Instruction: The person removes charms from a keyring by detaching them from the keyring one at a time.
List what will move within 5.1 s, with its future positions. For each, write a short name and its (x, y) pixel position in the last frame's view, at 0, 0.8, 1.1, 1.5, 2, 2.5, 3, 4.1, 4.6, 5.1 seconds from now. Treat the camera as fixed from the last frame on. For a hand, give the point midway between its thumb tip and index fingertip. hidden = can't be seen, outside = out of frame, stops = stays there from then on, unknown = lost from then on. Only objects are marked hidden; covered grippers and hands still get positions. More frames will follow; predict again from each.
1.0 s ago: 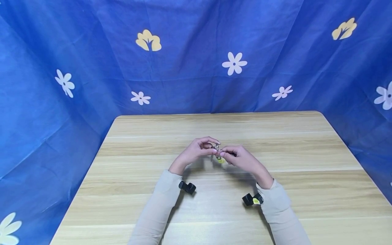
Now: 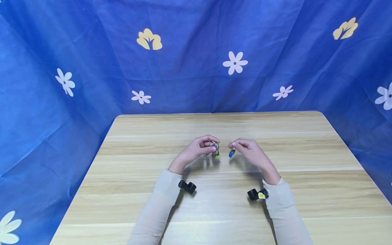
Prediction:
yellow and green charm: (217, 154) (226, 156) (224, 152) (221, 152) (218, 153) (218, 154) (218, 153) (219, 155) (221, 158) (218, 162)
right hand: (221, 146) (228, 146) (230, 147) (228, 145) (228, 141) (228, 140) (229, 137) (215, 145) (209, 152) (208, 154)

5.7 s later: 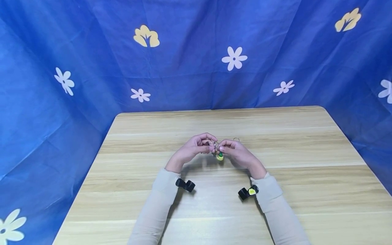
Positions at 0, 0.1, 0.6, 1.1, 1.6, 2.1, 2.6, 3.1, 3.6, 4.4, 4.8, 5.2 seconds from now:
yellow and green charm: (220, 157) (221, 157) hidden hidden hidden hidden hidden hidden (234, 154) hidden hidden hidden

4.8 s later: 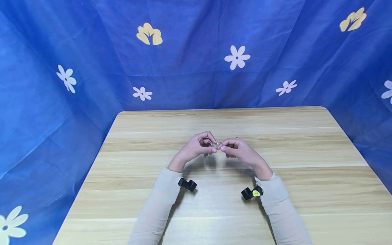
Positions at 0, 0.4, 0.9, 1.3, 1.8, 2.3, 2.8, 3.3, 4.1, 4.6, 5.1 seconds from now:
yellow and green charm: hidden hidden (235, 154) (235, 154) (235, 154) (237, 155) (237, 156) (233, 151) (243, 143) (254, 146) (253, 150)
right hand: (210, 150) (212, 148) (213, 148) (213, 147) (213, 147) (214, 148) (214, 150) (217, 144) (230, 136) (243, 141) (244, 145)

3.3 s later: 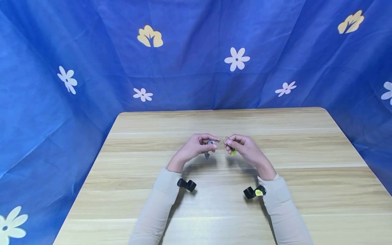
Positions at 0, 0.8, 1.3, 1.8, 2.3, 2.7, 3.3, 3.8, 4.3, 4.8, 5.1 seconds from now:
yellow and green charm: (233, 151) (243, 143) (253, 146) (252, 150) (251, 148) stops
right hand: (217, 145) (230, 137) (243, 142) (244, 145) (242, 141) (239, 137) (243, 136) (227, 137) (212, 143) (201, 154) (204, 154)

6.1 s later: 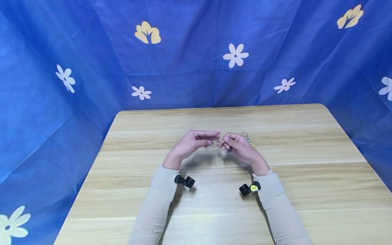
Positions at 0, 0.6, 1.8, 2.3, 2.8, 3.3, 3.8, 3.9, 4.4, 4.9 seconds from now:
left hand: (204, 138) (207, 144) (208, 145) (206, 144) (206, 145) (209, 146) (209, 146) stops
right hand: (214, 142) (214, 141) (213, 143) (210, 148) (209, 149) (211, 147) (213, 145) (213, 144) (213, 145) (211, 147)

